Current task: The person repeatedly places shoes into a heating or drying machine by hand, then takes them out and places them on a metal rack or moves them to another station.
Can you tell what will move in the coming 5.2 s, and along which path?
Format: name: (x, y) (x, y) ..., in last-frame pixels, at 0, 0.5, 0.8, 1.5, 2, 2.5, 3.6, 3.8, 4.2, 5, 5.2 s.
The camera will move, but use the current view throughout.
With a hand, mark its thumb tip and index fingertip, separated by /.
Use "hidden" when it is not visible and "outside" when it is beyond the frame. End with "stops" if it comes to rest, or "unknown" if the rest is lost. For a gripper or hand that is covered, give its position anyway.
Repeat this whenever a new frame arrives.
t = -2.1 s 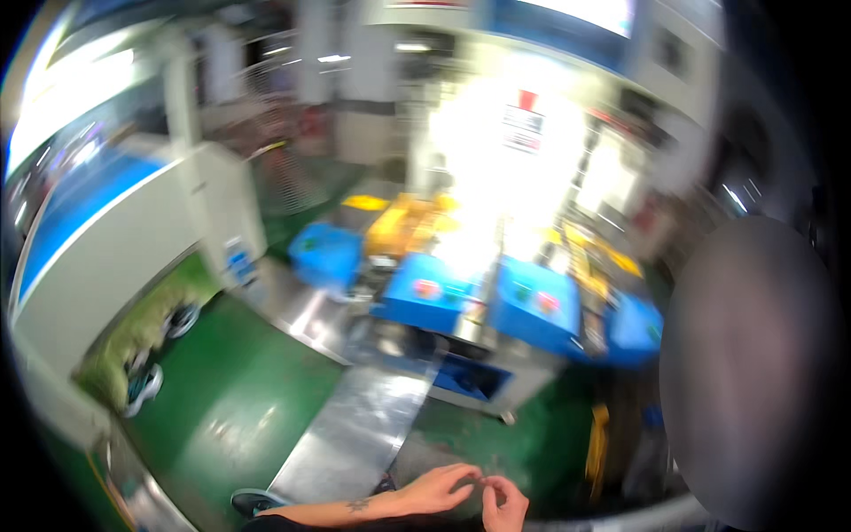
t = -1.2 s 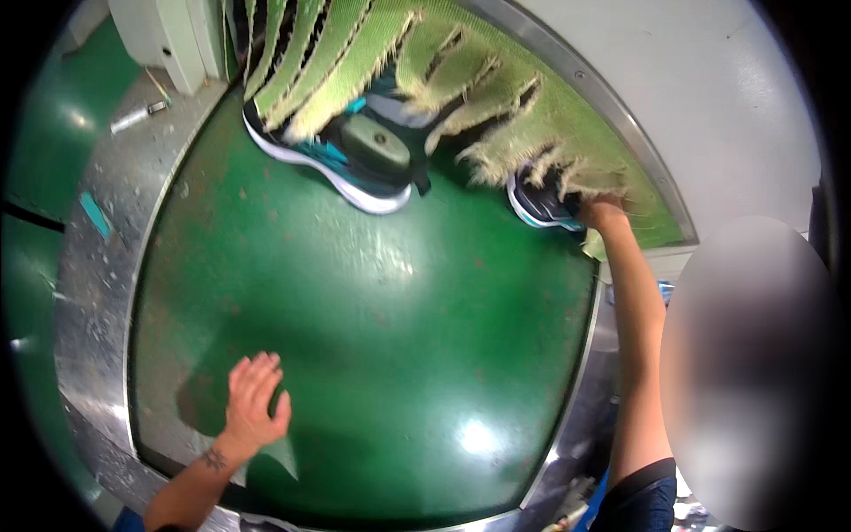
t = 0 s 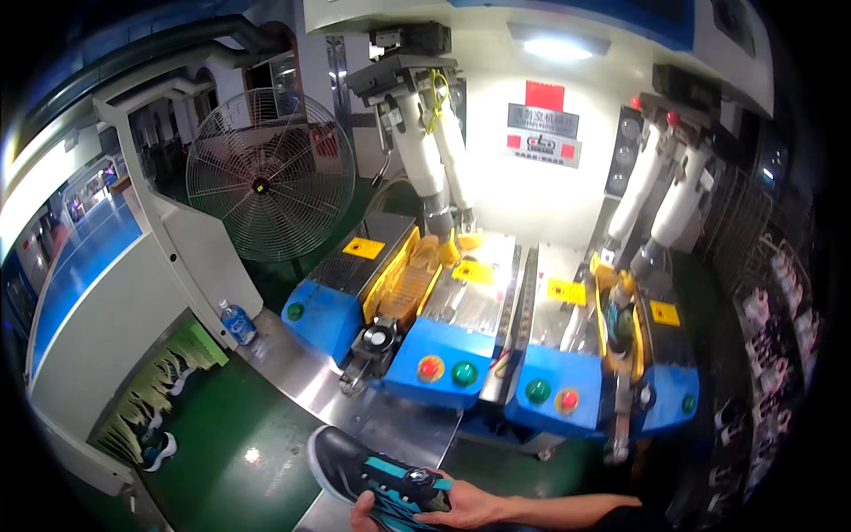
black and teal sneaker: (379, 481) (372, 257) (386, 273) (417, 276) (417, 276) (430, 278) (430, 278) (430, 278) (430, 278) (430, 278) hidden
black and teal sneaker: (158, 450) (158, 450) (158, 450) (158, 450) (158, 450) (158, 450) (158, 450) (162, 447) (286, 526) (638, 522) (731, 449)
left hand: (366, 492)/(380, 481) (424, 476)/(416, 464) (425, 485)/(416, 473) (427, 486)/(417, 470) (424, 489)/(417, 473) (426, 479)/(422, 474) outside/(234, 530) (248, 530)/(233, 526) (231, 525)/(218, 521) outside/(573, 511) (695, 428)/(668, 397)
right hand: (422, 521)/(414, 492) (463, 360)/(471, 358) (444, 292)/(440, 297) (438, 294)/(460, 275) (425, 290)/(448, 277) (475, 440)/(481, 404) (228, 480)/(217, 452) (186, 450)/(176, 428) (314, 530)/(316, 522) outside/(636, 511) (725, 499)/(729, 475)

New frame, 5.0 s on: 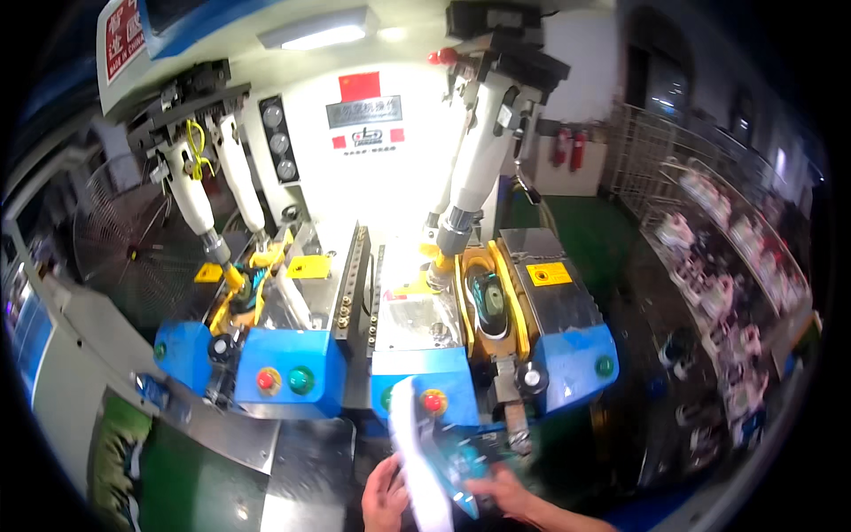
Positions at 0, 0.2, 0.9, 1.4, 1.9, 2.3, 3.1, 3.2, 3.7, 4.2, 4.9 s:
black and teal sneaker: (488, 298) (488, 298) (488, 343) (358, 516) (373, 504) (366, 512) outside outside outside stops
black and teal sneaker: (436, 459) (566, 364) (581, 357) (491, 280) (492, 279) (478, 268) stops
black and teal sneaker: (136, 457) (136, 457) (136, 457) (136, 457) (136, 457) (136, 457) (136, 457) (136, 457) (136, 457) (149, 456) outside
left hand: (396, 484)/(382, 457) (489, 366)/(454, 345) (490, 334)/(472, 322) outside (343, 528)/(352, 523) (355, 524)/(357, 516) outside outside outside outside outside
right hand: (464, 483)/(462, 449) (585, 418)/(585, 394) (601, 396)/(601, 380) (489, 280)/(501, 274) (487, 295)/(504, 275) (378, 399)/(371, 372) outside outside outside (148, 442)/(132, 433) outside

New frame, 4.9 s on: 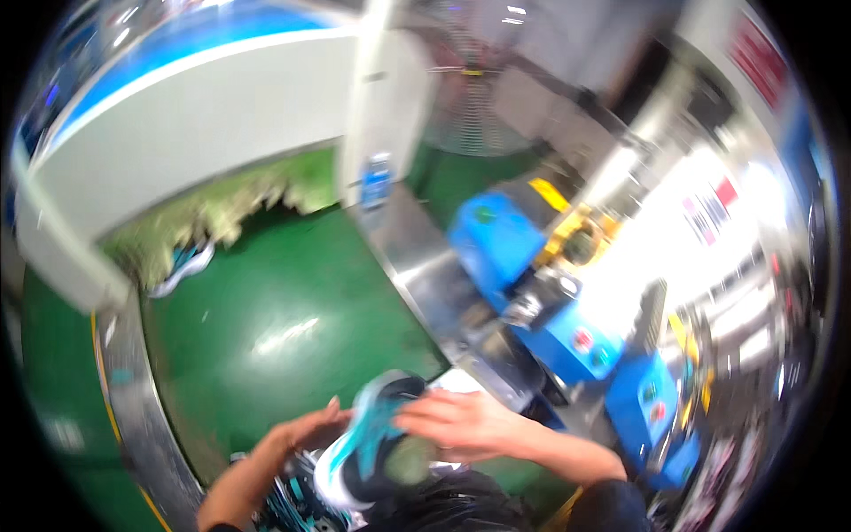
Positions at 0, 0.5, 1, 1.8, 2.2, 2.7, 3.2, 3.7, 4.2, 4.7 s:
black and teal sneaker: hidden (643, 271) (592, 253) (478, 278) (485, 357) (469, 376) (537, 413) (548, 530) outside hidden
black and teal sneaker: (301, 480) (301, 480) (301, 480) (301, 480) (301, 480) (301, 480) (301, 480) (301, 480) (294, 477) outside
black and teal sneaker: (376, 442) (571, 424) (655, 332) (585, 256) (586, 255) (597, 250) (625, 261) stops
left hand: (338, 398)/(370, 414) (490, 426)/(493, 415) (561, 256)/(555, 234) (388, 343)/(366, 334) (428, 405)/(419, 390) (415, 438)/(415, 427) (458, 436)/(428, 420) (521, 519)/(505, 492) outside/(226, 529) outside
right hand: (437, 449)/(405, 415) (551, 459)/(554, 424) (625, 403)/(618, 382) (584, 253)/(590, 265) (580, 256)/(599, 256) (573, 251)/(588, 253) (567, 403)/(590, 372) (498, 483)/(465, 490) (302, 514)/(320, 484) outside

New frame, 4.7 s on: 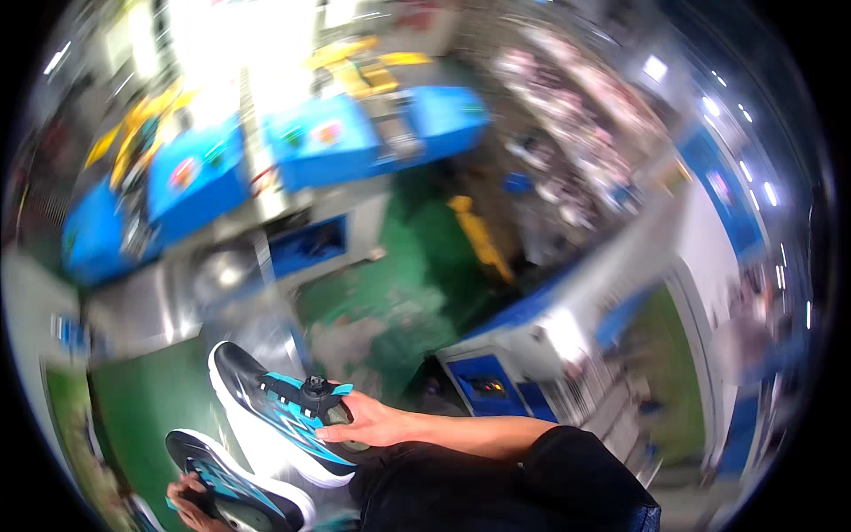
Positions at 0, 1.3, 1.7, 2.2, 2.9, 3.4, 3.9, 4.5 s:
black and teal sneaker: hidden hidden hidden hidden (367, 93) (367, 93) (359, 101) (305, 238)
black and teal sneaker: (141, 491) (141, 491) (141, 491) (188, 528) (152, 471) (441, 148) (485, 145) (380, 81)
left hand: (171, 499)/(188, 483) (373, 414)/(372, 398) outside outside (171, 468)/(145, 443) (396, 156)/(355, 143) (363, 88)/(350, 85) (320, 267)/(302, 279)
right hand: (320, 438)/(303, 397) (371, 430)/(359, 425) (187, 485)/(167, 471) (181, 522)/(163, 509) (203, 486)/(146, 429) (480, 166)/(472, 163) (512, 169)/(504, 155) (377, 69)/(379, 74)

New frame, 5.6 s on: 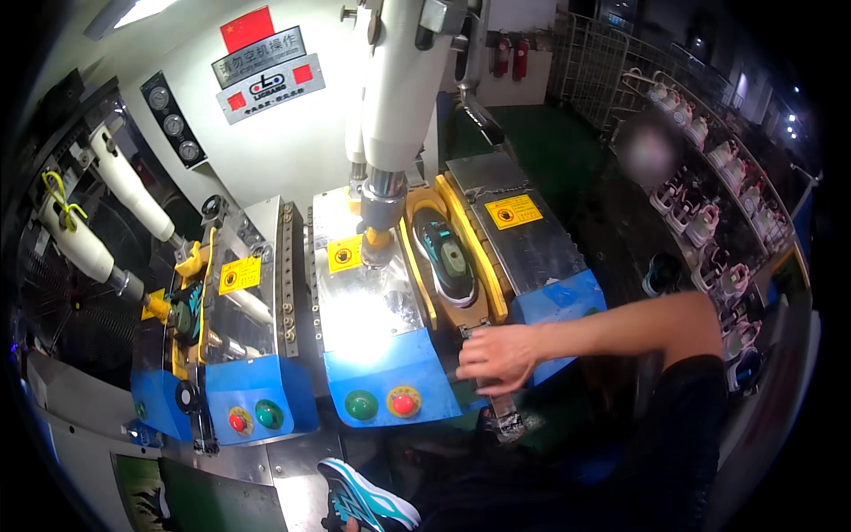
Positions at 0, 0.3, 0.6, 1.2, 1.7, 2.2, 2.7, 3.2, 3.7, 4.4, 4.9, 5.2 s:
black and teal sneaker: (366, 499) (366, 517) (354, 497) outside outside outside outside outside outside hidden hidden hidden
black and teal sneaker: (185, 314) (185, 314) (185, 314) (185, 314) (185, 314) (185, 314) (185, 314) (185, 314) (185, 314) (290, 288) (228, 436) (289, 508)
black and teal sneaker: (169, 465) (169, 465) (169, 465) (169, 465) (169, 465) (169, 465) (176, 428) outside outside (359, 456) (289, 313) (292, 291)
left hand: (350, 522)/(357, 516) outside (337, 520)/(339, 514) outside outside outside outside outside outside (280, 293)/(266, 284) (185, 480)/(194, 461) outside
right hand: (477, 384)/(465, 368) (446, 355)/(452, 355) (446, 331)/(447, 314) (343, 517)/(325, 504) (356, 500)/(353, 496) outside/(190, 530) (173, 442)/(157, 439) outside outside (351, 527)/(371, 491) (279, 298)/(280, 305) (277, 291)/(294, 260)

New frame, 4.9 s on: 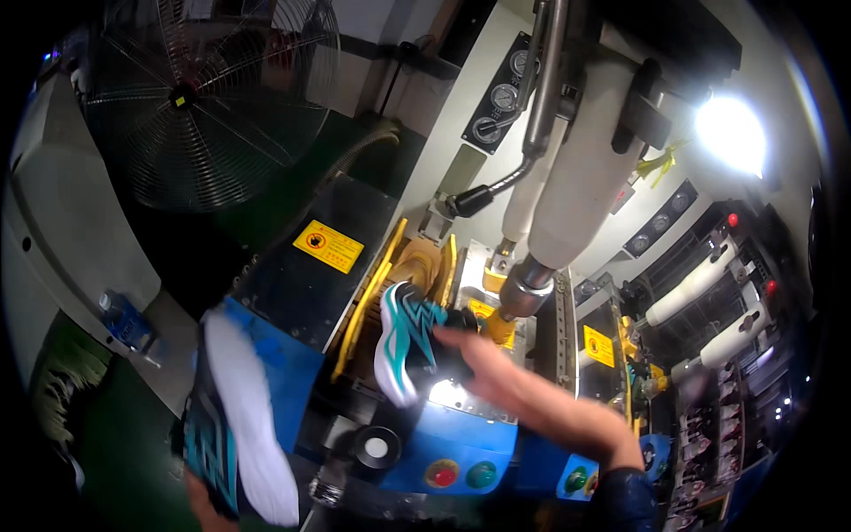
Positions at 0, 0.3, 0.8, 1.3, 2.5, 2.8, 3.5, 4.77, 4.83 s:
black and teal sneaker: (239, 426) (240, 502) (318, 521) outside hidden hidden hidden hidden hidden
black and teal sneaker: (419, 342) (390, 312) (388, 313) (388, 313) hidden hidden hidden hidden hidden
left hand: (188, 475)/(194, 447) outside outside outside unknown
right hand: (437, 331)/(424, 335) (382, 306)/(414, 289) (389, 398)/(407, 347) outside/(467, 507) outside unknown

